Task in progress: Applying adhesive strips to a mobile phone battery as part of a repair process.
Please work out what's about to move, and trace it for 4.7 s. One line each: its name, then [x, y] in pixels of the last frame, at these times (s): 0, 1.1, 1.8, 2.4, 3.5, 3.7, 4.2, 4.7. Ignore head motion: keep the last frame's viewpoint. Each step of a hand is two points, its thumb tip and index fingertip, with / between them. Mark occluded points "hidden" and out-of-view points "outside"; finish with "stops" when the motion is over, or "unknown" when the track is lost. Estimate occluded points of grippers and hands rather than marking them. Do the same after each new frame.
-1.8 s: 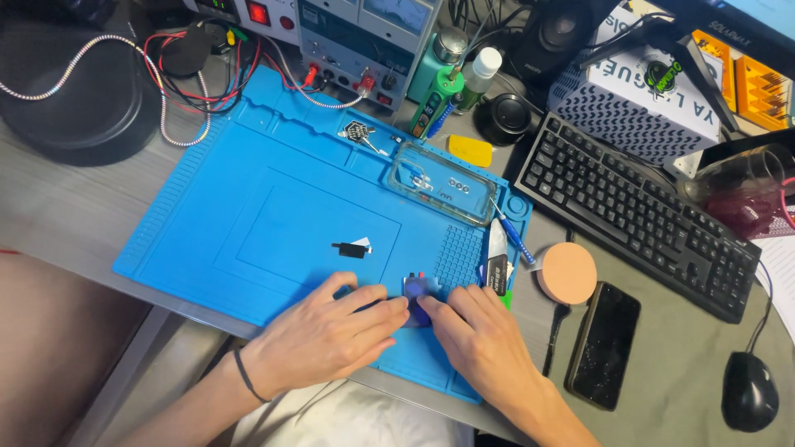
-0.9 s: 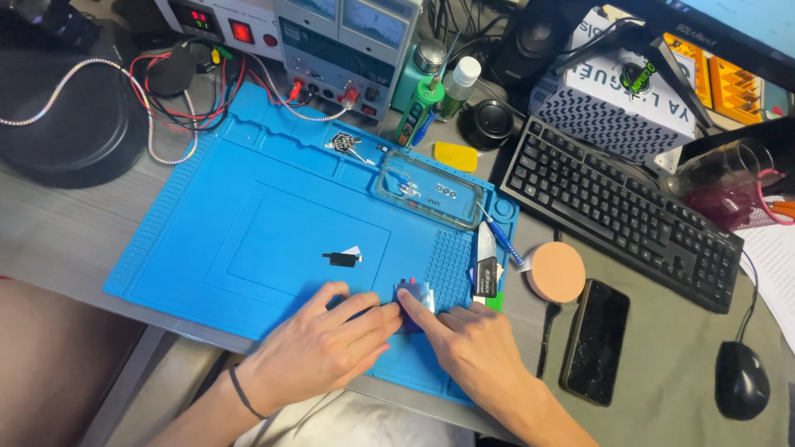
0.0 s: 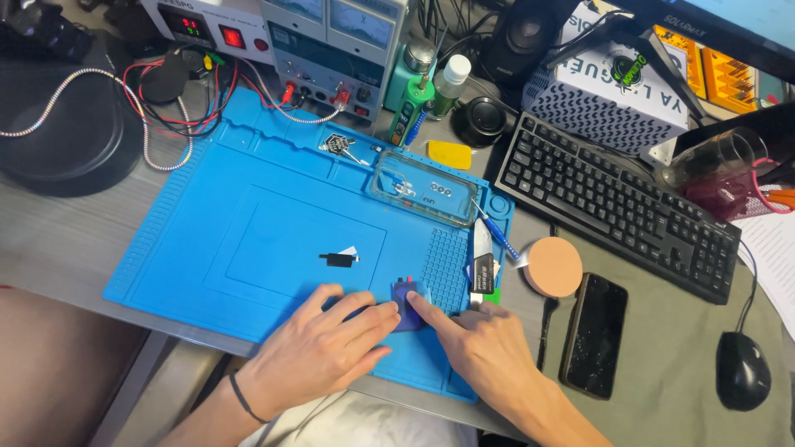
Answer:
left hand: [388, 345]/[397, 315] [386, 346]/[394, 316] [386, 344]/[394, 316] [384, 341]/[393, 317] [374, 330]/[395, 306] [373, 332]/[383, 325] [371, 344]/[383, 324] [373, 348]/[389, 299]
right hand: [454, 320]/[415, 293] [456, 323]/[417, 301] [461, 331]/[418, 310] [460, 345]/[415, 325] [453, 335]/[406, 311] [454, 341]/[405, 318] [451, 349]/[405, 327] [447, 341]/[396, 320]

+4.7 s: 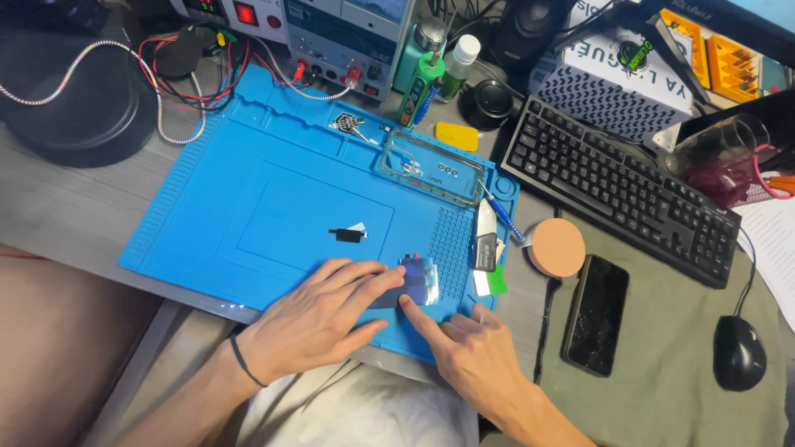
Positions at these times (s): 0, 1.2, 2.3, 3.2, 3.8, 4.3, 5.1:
black L-shaped phone battery with blue adhesive film: [405, 284] [405, 284] [405, 284] [405, 291] [413, 265] [413, 256] [397, 250]
left hand: [383, 325]/[401, 276] [372, 357]/[394, 239] [376, 347]/[399, 267] [393, 315]/[400, 243] [427, 286]/[417, 263] [422, 263]/[408, 250] [410, 246]/[405, 231]
right hand: [454, 321]/[405, 299] [417, 327]/[376, 308] [441, 322]/[428, 312] [449, 300]/[448, 280] [438, 278]/[442, 283] [434, 266]/[435, 268] [416, 280]/[415, 284]

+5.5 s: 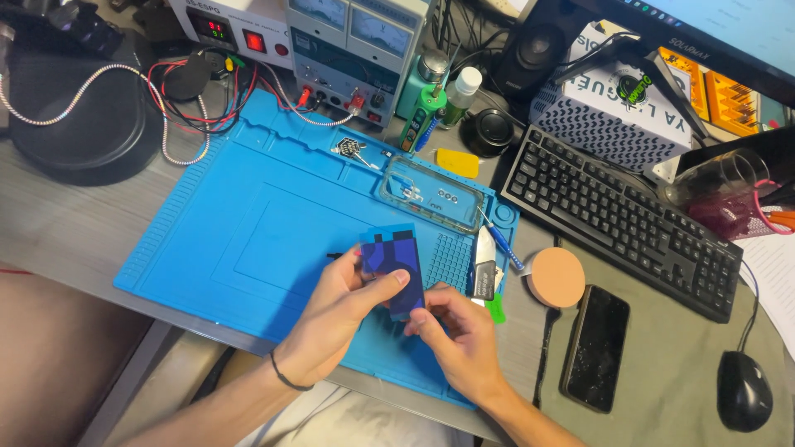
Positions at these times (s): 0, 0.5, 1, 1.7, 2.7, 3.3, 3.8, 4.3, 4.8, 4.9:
black L-shaped phone battery with blue adhesive film: [394, 273] [400, 283] [405, 290] [420, 344] [419, 310] [417, 305] [411, 312] [410, 314] [410, 322] [410, 323]
left hand: [402, 274]/[404, 263] [408, 285]/[409, 273] [411, 300]/[403, 273] [400, 350]/[402, 361] [415, 349]/[402, 353] [388, 271]/[416, 270] [421, 308]/[419, 300] [422, 311]/[419, 304] [423, 316]/[413, 309] [422, 317]/[413, 310]
right hand: [414, 312]/[411, 311] [425, 322]/[420, 302] [427, 333]/[443, 299] [452, 335]/[474, 339] [439, 319]/[447, 304] [446, 303]/[456, 284] [434, 306]/[434, 285] [436, 311]/[437, 295] [434, 319]/[437, 301] [434, 320]/[437, 301]

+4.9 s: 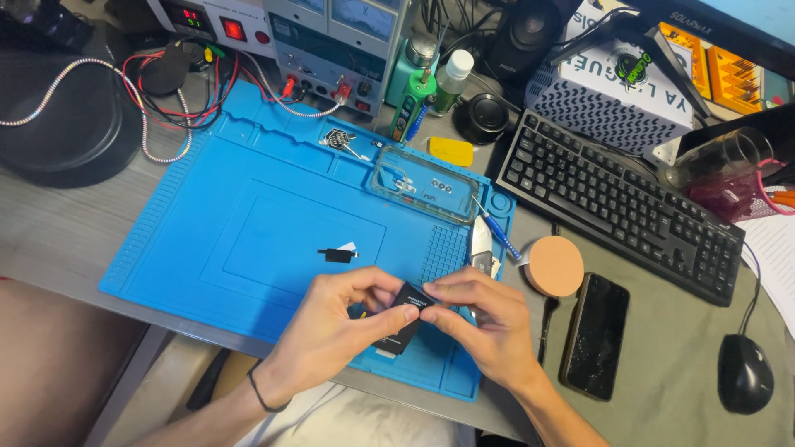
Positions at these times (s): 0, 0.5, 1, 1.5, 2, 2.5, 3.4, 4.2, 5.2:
black L-shaped phone battery with blue adhesive film: [401, 319] [397, 326] [391, 335] [392, 345] [394, 347] [407, 321] [415, 335] [403, 312] [413, 316]
left hand: [414, 312]/[405, 305] [412, 316]/[407, 305] [411, 319]/[407, 303] [414, 326]/[411, 311] [420, 331]/[413, 325] [420, 327]/[421, 324] [414, 318]/[427, 328] [419, 313]/[414, 309] [404, 297]/[413, 281]
right hand: [426, 316]/[429, 296] [426, 336]/[432, 303] [428, 321]/[427, 309] [442, 332]/[430, 319] [425, 338]/[430, 335] [435, 333]/[432, 322] [435, 336]/[434, 334] [422, 320]/[427, 305] [432, 297]/[435, 277]

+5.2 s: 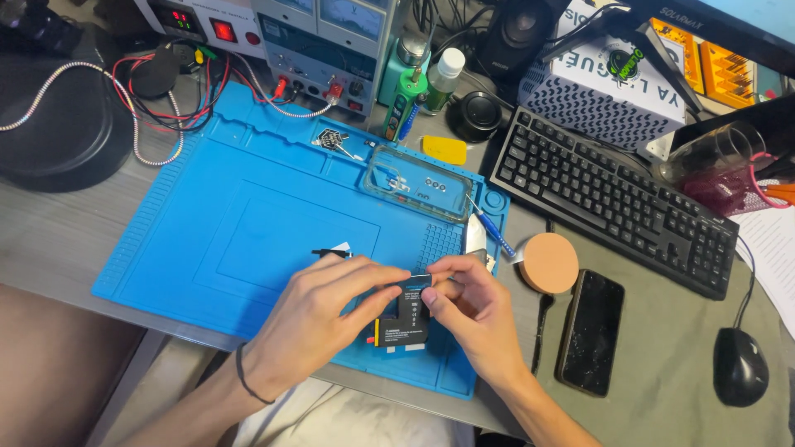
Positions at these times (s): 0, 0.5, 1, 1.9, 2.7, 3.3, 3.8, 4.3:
black L-shaped phone battery with blue adhesive film: [407, 313] [410, 326] [404, 323] [404, 318] [399, 304] [396, 308] [392, 313] [391, 313]
left hand: [398, 294]/[407, 277] [381, 292]/[389, 292] [389, 287]/[382, 293] [376, 276]/[374, 281] [405, 309]/[400, 295] [411, 314]/[394, 309] [407, 308]/[387, 312] [405, 308]/[388, 311]
right hand: [427, 293]/[429, 274] [424, 296]/[421, 275] [418, 305]/[415, 277] [416, 305]/[417, 274] [417, 312]/[427, 284] [413, 322]/[428, 299] [410, 318]/[424, 295] [408, 317]/[423, 293]

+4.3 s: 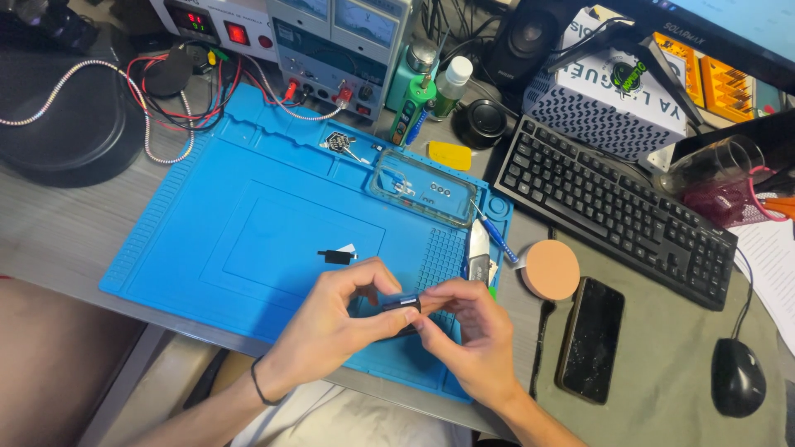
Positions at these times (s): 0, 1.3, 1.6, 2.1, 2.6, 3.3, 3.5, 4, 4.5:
black L-shaped phone battery with blue adhesive film: [397, 315] [424, 293] [423, 294] [428, 308] [409, 304] [403, 314] [402, 318] stops
left hand: [411, 310]/[395, 313] [402, 300]/[389, 298] [397, 310]/[388, 302] [412, 316]/[409, 303] [408, 296]/[405, 285] [407, 296]/[415, 291] [407, 298]/[415, 295] [409, 300]/[429, 293] [409, 307]/[423, 297]
right hand: [414, 320]/[429, 296] [434, 288]/[439, 290] [432, 298]/[439, 286] [421, 310]/[423, 298] stops

